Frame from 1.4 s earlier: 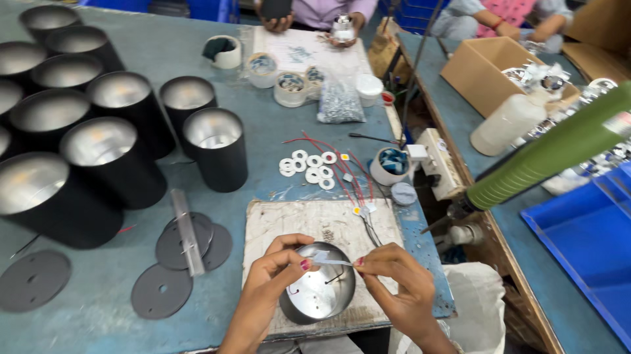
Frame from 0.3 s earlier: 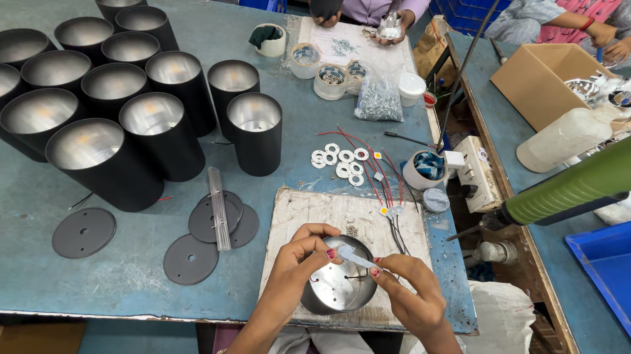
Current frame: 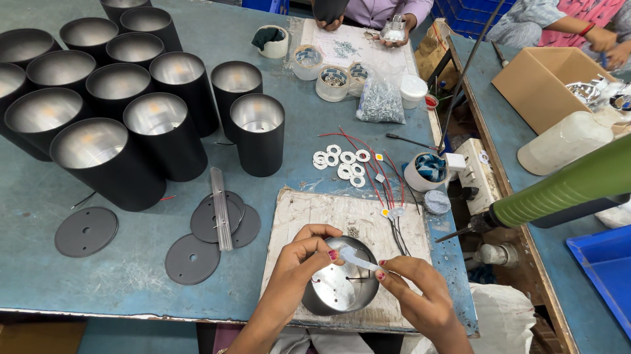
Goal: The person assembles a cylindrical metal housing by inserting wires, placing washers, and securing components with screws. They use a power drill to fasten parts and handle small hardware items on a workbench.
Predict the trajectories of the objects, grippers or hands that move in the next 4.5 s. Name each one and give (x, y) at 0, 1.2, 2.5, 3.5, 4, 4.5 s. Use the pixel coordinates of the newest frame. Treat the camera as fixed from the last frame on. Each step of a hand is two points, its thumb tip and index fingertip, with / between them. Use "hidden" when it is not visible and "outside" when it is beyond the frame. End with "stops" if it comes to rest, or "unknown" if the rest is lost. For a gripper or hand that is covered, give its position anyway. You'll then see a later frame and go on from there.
LED chip with red and black wires: (347, 253) (331, 260) (309, 261) hidden hidden hidden
left hand: (330, 257)/(332, 268) (313, 268)/(318, 274) (294, 270)/(300, 264) unknown
right hand: (386, 278)/(381, 270) (521, 236)/(526, 232) (351, 281)/(344, 251) (313, 263)/(308, 254) (306, 264)/(304, 257) (316, 281)/(321, 278)

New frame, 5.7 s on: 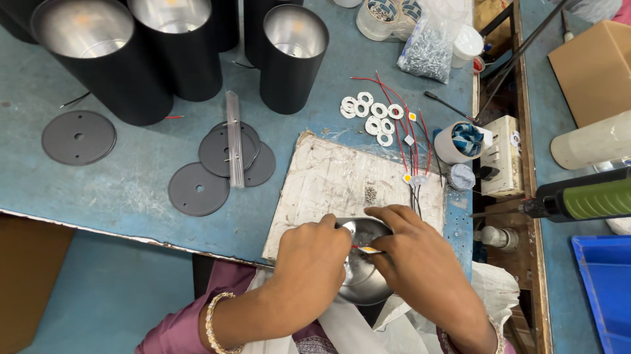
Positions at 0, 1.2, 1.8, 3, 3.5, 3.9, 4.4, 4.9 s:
black cylindrical metal housing: (361, 264) (379, 247) (368, 246) (349, 237) (352, 239) (358, 240) (361, 240) (351, 240)
LED chip with red and black wires: (370, 250) hidden hidden (357, 240) (355, 236) hidden hidden hidden
left hand: (331, 263)/(336, 253) (345, 254)/(354, 243) (342, 242)/(348, 222) (344, 239)/(338, 229) (344, 239)/(345, 225) (357, 233)/(361, 219) (349, 239)/(354, 215) (346, 234)/(351, 220)
right hand: (372, 260)/(370, 250) (384, 246)/(382, 234) (377, 243)/(376, 234) (375, 250)/(374, 233) (359, 303)/(362, 247) (362, 300)/(368, 252) (357, 293)/(366, 251) (350, 290)/(364, 251)

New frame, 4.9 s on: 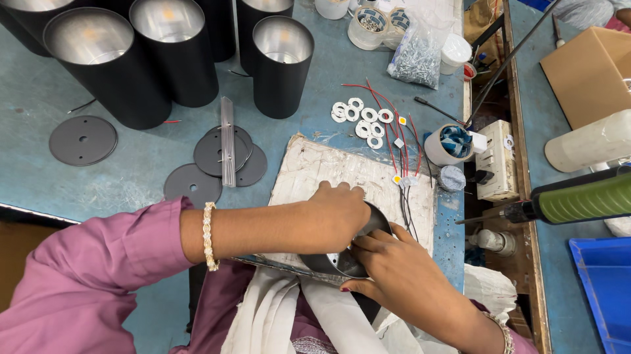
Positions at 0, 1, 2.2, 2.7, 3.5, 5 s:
left hand: (341, 237)/(346, 224) (336, 237)/(342, 218) (343, 242)/(341, 226) (341, 241)/(342, 228) (341, 247)/(344, 231) (346, 287)/(337, 200)
right hand: (344, 292)/(359, 254) (349, 291)/(353, 252) (353, 292)/(362, 262) (351, 293)/(357, 258) (358, 292)/(356, 262) (366, 154)/(380, 148)

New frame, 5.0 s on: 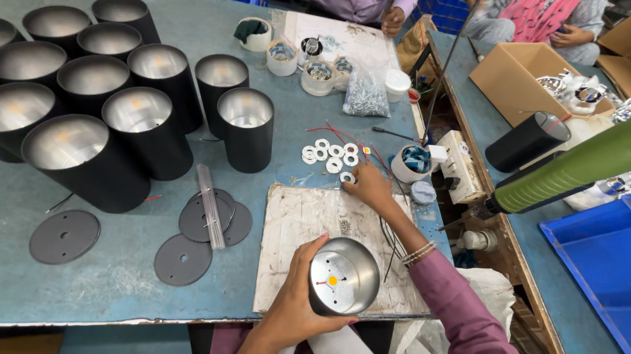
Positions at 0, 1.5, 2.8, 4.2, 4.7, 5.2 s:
black cylindrical metal housing: (342, 278) (342, 306) (338, 320) (340, 314) (335, 300) (324, 300)
LED chip with red and black wires: (332, 281) (330, 304) hidden hidden hidden hidden
white plastic ring washer: (347, 178) (333, 296) hidden hidden hidden hidden
left hand: (353, 322)/(325, 236) (323, 305)/(342, 283) (318, 307)/(324, 292) (331, 300)/(335, 293) (308, 297)/(317, 269) (326, 306)/(324, 286)
right hand: (343, 184)/(355, 176) (340, 347)/(340, 294) (329, 349)/(335, 281) (340, 338)/(334, 279) (334, 342)/(330, 269) (326, 341)/(319, 277)

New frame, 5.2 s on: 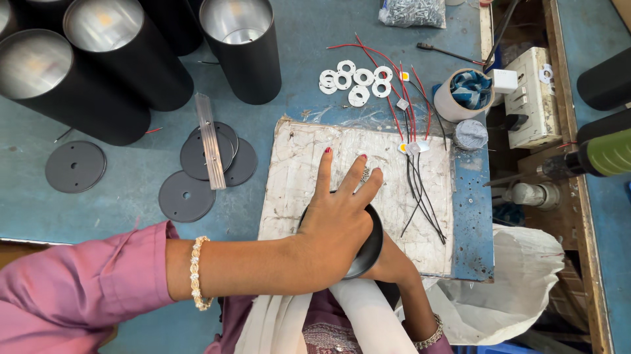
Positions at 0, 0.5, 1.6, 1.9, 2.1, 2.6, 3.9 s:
black cylindrical metal housing: (343, 238) (326, 238) (332, 243) (339, 243) (346, 242) (359, 226) (360, 227)
left hand: (340, 247)/(340, 228) (332, 248)/(331, 235) (314, 241)/(323, 224) (326, 235)/(329, 220) (336, 231)/(341, 215) (359, 214)/(360, 201) (342, 223)/(349, 213)
right hand: (341, 275)/(340, 215) (329, 275)/(334, 208) (333, 281)/(341, 205) (337, 277)/(341, 206) (341, 273)/(346, 207) (350, 263)/(347, 215) (353, 265)/(350, 229)

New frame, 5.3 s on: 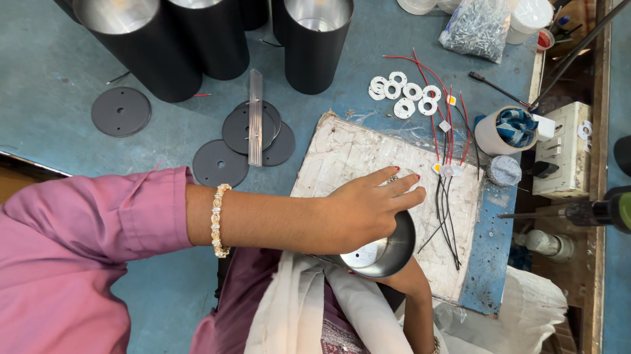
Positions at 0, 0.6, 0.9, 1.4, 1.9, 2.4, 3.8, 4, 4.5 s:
black cylindrical metal housing: (375, 242) (375, 239) (374, 239) (373, 239) (372, 239) (371, 241) (390, 257) (387, 257) (373, 250)
left hand: (367, 231)/(375, 219) (369, 231)/(377, 220) (367, 227)/(377, 219) (366, 222)/(375, 212) (363, 229)/(366, 220) (362, 228)/(370, 218) (383, 250)/(392, 235) (380, 249)/(390, 234) (366, 246)/(375, 233)
right hand: (357, 273)/(362, 233) (360, 273)/(364, 242) (360, 273)/(363, 241) (360, 274)/(364, 241) (357, 272)/(361, 236) (355, 273)/(359, 232) (372, 277)/(378, 231) (389, 256)/(397, 223) (401, 216)/(406, 206)

